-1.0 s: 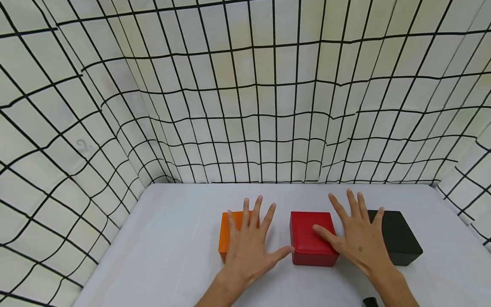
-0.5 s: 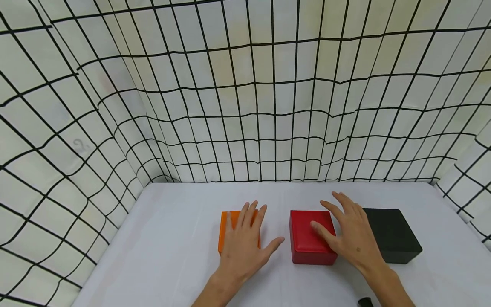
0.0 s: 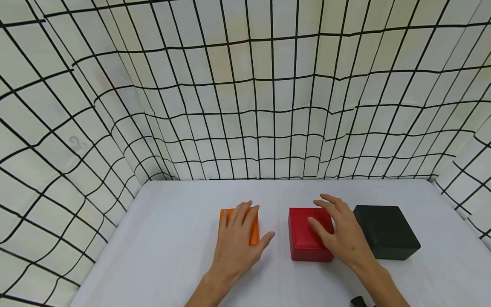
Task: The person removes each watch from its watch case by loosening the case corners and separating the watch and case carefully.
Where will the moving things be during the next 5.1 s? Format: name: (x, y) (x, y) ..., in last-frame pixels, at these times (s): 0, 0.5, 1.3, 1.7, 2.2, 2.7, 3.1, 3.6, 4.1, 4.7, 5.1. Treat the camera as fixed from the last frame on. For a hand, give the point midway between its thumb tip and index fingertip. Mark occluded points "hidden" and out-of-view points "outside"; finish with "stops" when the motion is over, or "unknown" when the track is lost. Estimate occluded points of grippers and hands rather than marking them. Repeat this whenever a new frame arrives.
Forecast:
left hand: (256, 219) (248, 219) (232, 220) (227, 219) (223, 220) (220, 221) (221, 224) (222, 231) stops
right hand: (302, 211) (295, 212) (281, 216) (274, 219) (265, 220) (257, 222) (251, 224) (244, 227) (241, 230) stops

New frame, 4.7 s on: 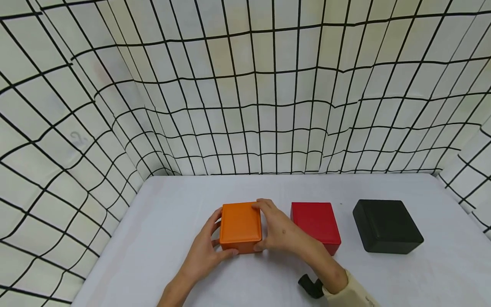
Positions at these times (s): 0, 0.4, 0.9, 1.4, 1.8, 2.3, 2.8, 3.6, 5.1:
orange watch box: (241, 227) (241, 227) (240, 226) (240, 225) (239, 224) (239, 223) (239, 222) (240, 219) (241, 215)
right hand: (243, 226) (243, 225) (242, 222) (242, 217) (242, 212) (241, 204) (241, 198) (236, 189) (239, 180)

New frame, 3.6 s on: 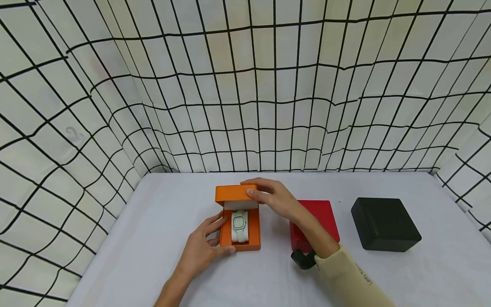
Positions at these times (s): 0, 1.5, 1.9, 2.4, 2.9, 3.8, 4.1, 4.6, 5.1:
right hand: (235, 187) (238, 178) (244, 180) (244, 194) (236, 210) (231, 220) (230, 222) stops

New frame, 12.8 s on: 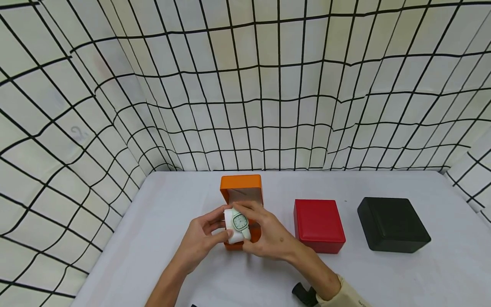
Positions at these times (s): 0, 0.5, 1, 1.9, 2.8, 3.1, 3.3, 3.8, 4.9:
pale green wristwatch: (241, 223) (240, 224) (240, 224) (242, 222) (247, 212) (247, 215) (247, 217) (248, 220) (243, 237)
right hand: (228, 222) (227, 222) (227, 222) (228, 220) (235, 205) (236, 209) (237, 211) (238, 216) (234, 233)

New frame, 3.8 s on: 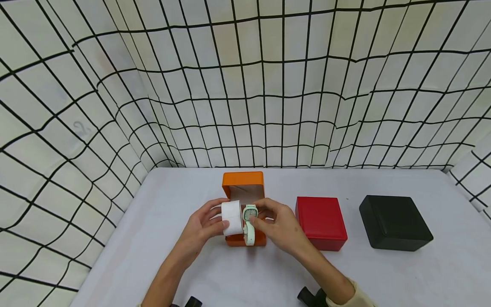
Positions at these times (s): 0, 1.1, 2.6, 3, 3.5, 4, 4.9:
pale green wristwatch: (250, 217) (245, 234) (241, 260) stops
right hand: (240, 213) (236, 229) (231, 257) (230, 261) (231, 262) (231, 261) (234, 252)

